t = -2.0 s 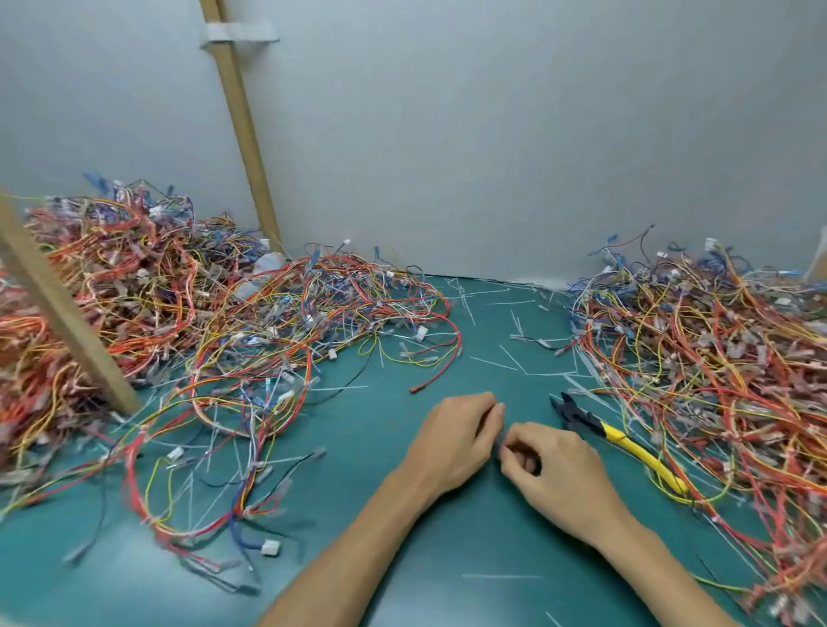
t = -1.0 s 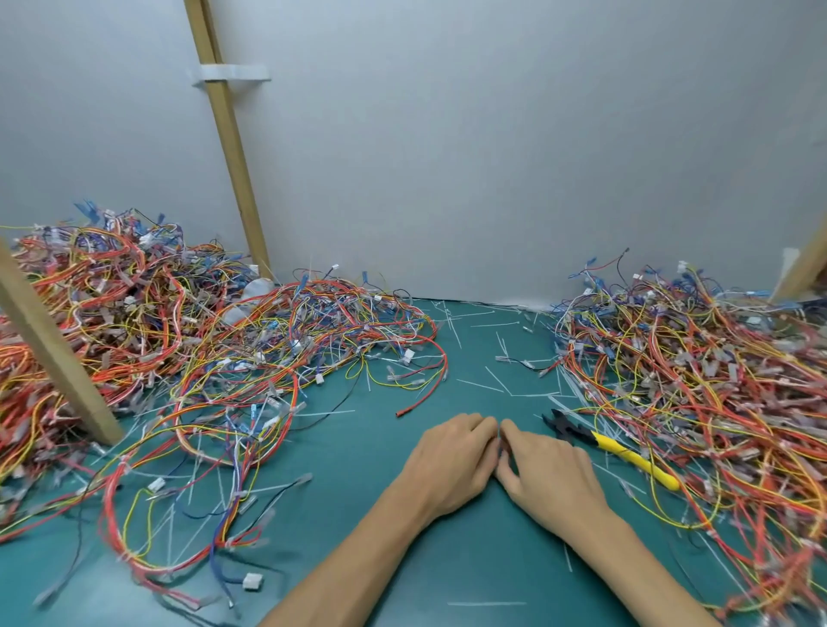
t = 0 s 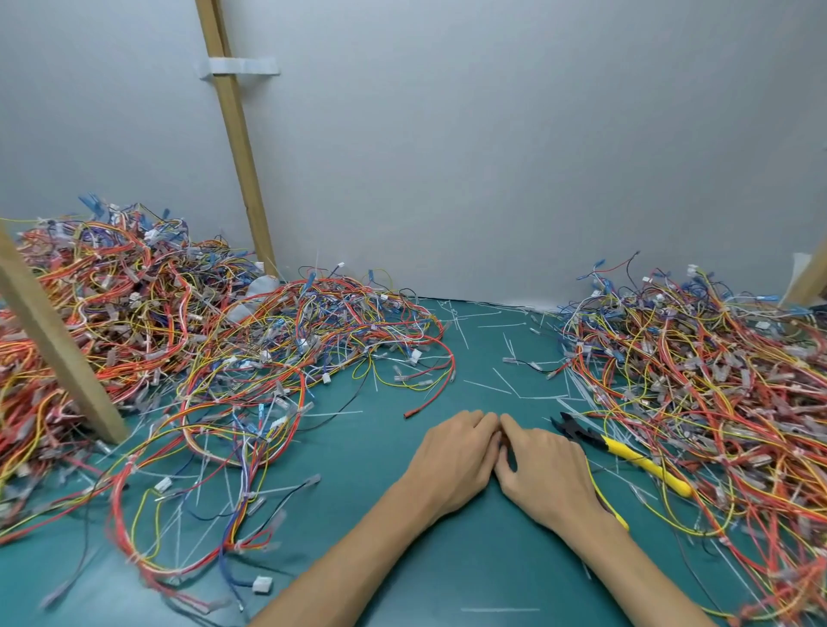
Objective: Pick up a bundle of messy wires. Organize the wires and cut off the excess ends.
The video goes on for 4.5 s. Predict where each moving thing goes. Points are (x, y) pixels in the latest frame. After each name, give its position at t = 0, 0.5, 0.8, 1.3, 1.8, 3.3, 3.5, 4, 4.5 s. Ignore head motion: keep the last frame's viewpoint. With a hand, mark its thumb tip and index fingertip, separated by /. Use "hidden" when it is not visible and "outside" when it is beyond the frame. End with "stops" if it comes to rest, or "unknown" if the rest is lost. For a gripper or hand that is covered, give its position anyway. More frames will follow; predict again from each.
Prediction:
multicolored wire bundle: hidden hidden hidden (362, 323) (362, 327) (510, 203) (533, 354) (542, 440) (512, 461)
left hand: (498, 431)/(489, 435) (469, 402)/(462, 411) (470, 404)/(467, 404) (458, 413)/(459, 408) (450, 420)/(448, 411) (382, 380)/(393, 365) (385, 389)/(401, 383) (439, 373)/(454, 366) (532, 437)/(544, 417)
right hand: (499, 448)/(509, 448) (470, 418)/(466, 412) (470, 425)/(458, 396) (396, 317)/(384, 320) (366, 331)/(367, 319) (616, 105)/(644, 90) (553, 223)/(553, 201) (532, 330)/(537, 305) (509, 375)/(518, 339)

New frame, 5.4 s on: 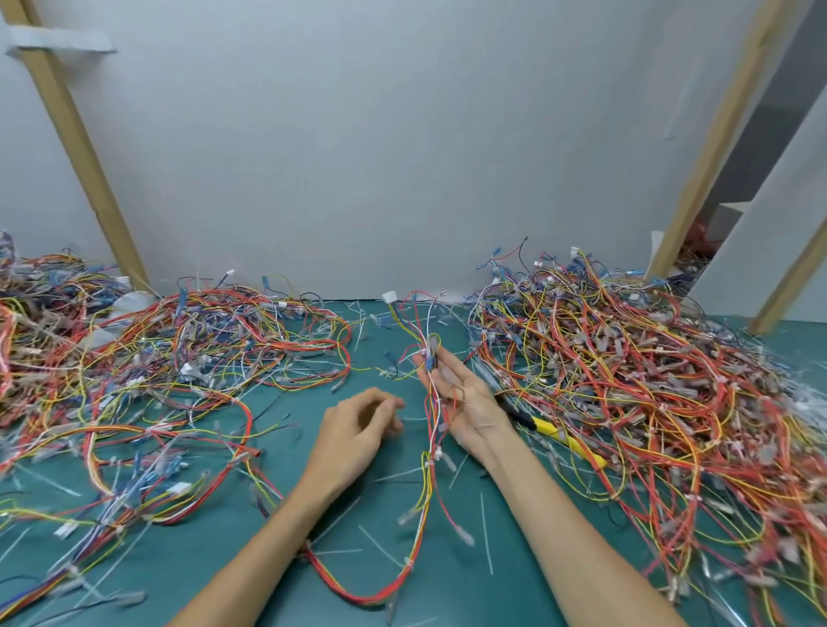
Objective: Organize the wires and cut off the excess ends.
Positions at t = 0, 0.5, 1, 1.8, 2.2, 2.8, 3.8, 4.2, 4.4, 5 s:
multicolored wire bundle: (430, 465) (433, 477) (433, 488) (433, 472) (430, 472) (428, 470) (425, 470) (415, 465) (414, 444) (422, 432)
left hand: (391, 401)/(404, 408) (390, 402)/(397, 392) (381, 393)/(389, 395) (386, 418)/(400, 394) (345, 386)/(385, 394) (325, 378)/(370, 380) (310, 380)/(348, 370) (324, 394)/(341, 378) (358, 398)/(367, 380) (424, 409)/(435, 397)
right hand: (424, 382)/(423, 350) (422, 395)/(420, 361) (423, 405)/(418, 368) (438, 384)/(432, 352) (437, 383)/(436, 355) (436, 377)/(432, 348) (435, 385)/(418, 346) (423, 394)/(408, 351) (424, 380)/(413, 337) (434, 362)/(432, 320)

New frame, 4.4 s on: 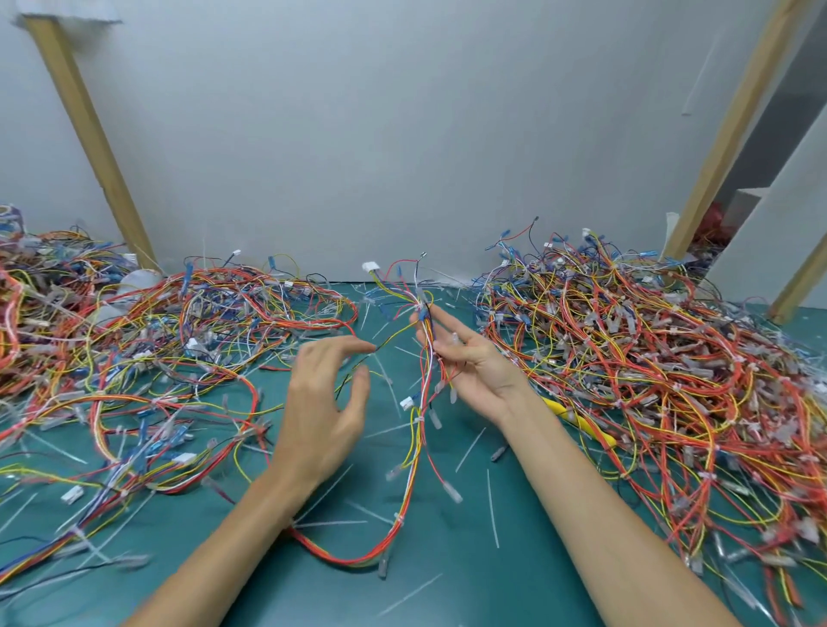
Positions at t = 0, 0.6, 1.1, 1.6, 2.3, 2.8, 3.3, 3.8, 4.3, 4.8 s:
multicolored wire bundle: (420, 420) (427, 408) (427, 409) (429, 411) (429, 410) (486, 401) (424, 415) (422, 425) (426, 426) (428, 432)
left hand: (363, 369)/(372, 352) (430, 384)/(441, 372) (429, 400)/(444, 373) (435, 405)/(446, 377) (390, 404)/(397, 396) (517, 421)/(524, 399) (430, 395)/(432, 373) (419, 399)/(425, 386) (426, 411)/(422, 383) (425, 404)/(423, 371)
right hand: (430, 355)/(420, 313) (441, 338)/(439, 296) (443, 345)/(436, 315) (448, 351)/(446, 315) (452, 353)/(458, 321) (466, 341)/(460, 307) (449, 325)/(452, 294) (445, 345)/(447, 303) (451, 334)/(440, 309) (456, 318)/(432, 335)

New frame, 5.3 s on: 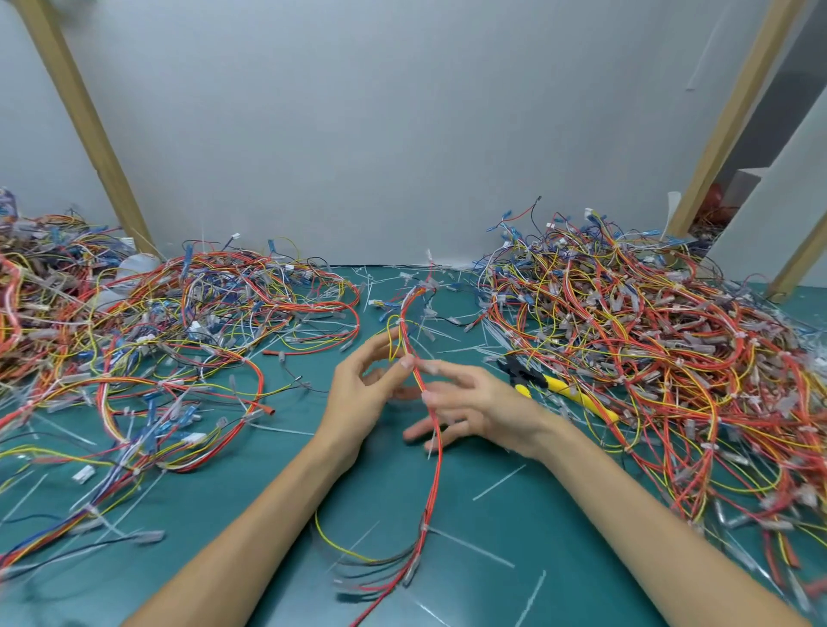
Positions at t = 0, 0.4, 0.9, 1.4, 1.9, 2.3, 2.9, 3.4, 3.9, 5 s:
multicolored wire bundle: (428, 401) (446, 405) (460, 393) (441, 411) (393, 413) (374, 400) (407, 393) (419, 392) (409, 392) (387, 410)
left hand: (410, 360)/(407, 332) (400, 350)/(413, 334) (384, 345)/(411, 340) (373, 308)/(398, 336) (426, 282)/(428, 276) (444, 331)/(442, 293) (434, 375)/(412, 293) (422, 357)/(424, 310) (438, 328)/(431, 318) (406, 341)/(396, 338)
right hand: (419, 395)/(400, 368) (432, 394)/(412, 341) (449, 375)/(432, 328) (432, 425)/(395, 359) (418, 442)/(373, 398) (424, 409)/(402, 374) (445, 352)/(429, 340) (441, 356)/(433, 329) (427, 364)/(433, 318) (383, 430)/(384, 447)

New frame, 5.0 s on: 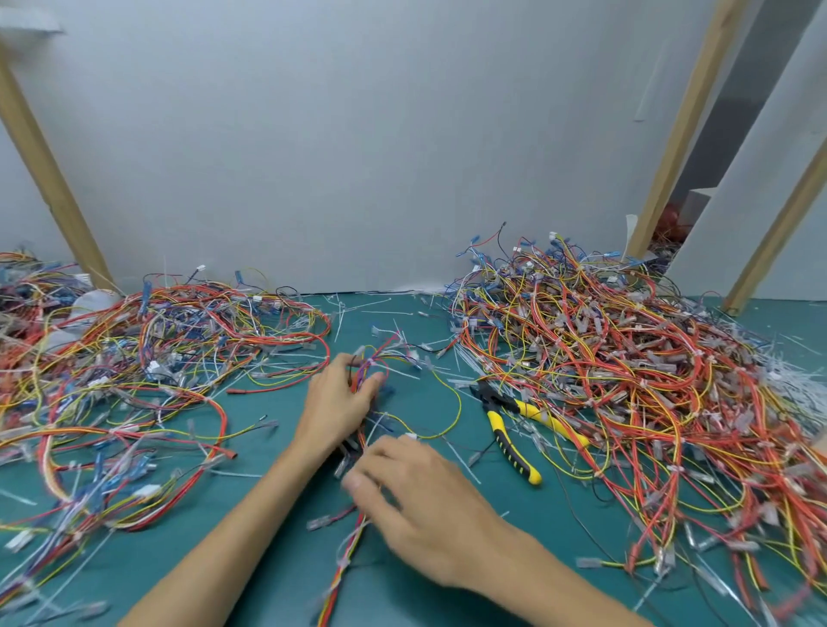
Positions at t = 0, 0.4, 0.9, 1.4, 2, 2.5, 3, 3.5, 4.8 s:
yellow and black wire cutters: (513, 418) (513, 418) (496, 427) (488, 411) (535, 254) (387, 368) (414, 373) (431, 365) (443, 372)
left hand: (376, 372)/(366, 370) (360, 373)/(361, 362) (362, 376)/(367, 369) (361, 372)/(358, 365) (359, 368)/(361, 379) (370, 372)/(372, 381) (372, 370)/(375, 399) (389, 384)/(392, 399) (393, 378)/(387, 401)
right hand: (348, 474)/(351, 490) (474, 361)/(476, 377) (477, 430)/(497, 375) (488, 432)/(492, 369) (559, 252)/(540, 244) (369, 389)/(390, 360) (405, 385)/(412, 373) (414, 373)/(419, 362) (423, 372)/(430, 368)

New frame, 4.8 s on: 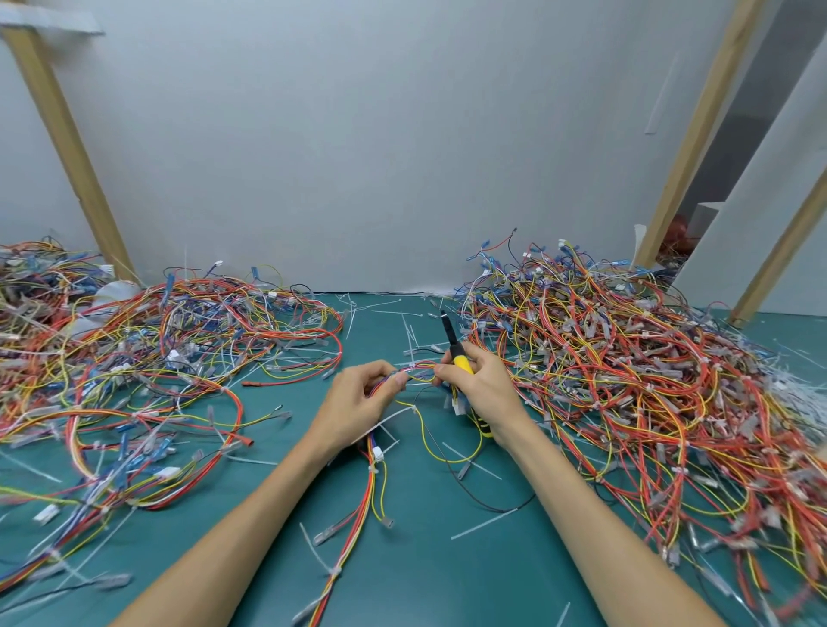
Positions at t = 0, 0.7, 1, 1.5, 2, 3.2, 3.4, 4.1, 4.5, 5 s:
multicolored wire bundle: (371, 452) (405, 448) (400, 450) (405, 447) stops
yellow and black wire cutters: (461, 362) (470, 362) (468, 364) (476, 390) (484, 387) (500, 362) (500, 360) (500, 360) (489, 367) (490, 370)
left hand: (406, 374)/(399, 395) (426, 377)/(438, 399) (416, 375)/(419, 403) (401, 360)/(410, 383) (398, 364)/(416, 377) (404, 371)/(423, 367) (401, 371)/(420, 368) (400, 366)/(414, 371) stops
right hand: (434, 369)/(442, 366) (442, 366)/(451, 371) (442, 362)/(452, 372) (445, 386)/(463, 399) (461, 390)/(494, 400) (472, 385)/(513, 359) (468, 392)/(513, 354) (489, 367)/(500, 340) (475, 378)/(491, 348) (481, 376)/(489, 366)

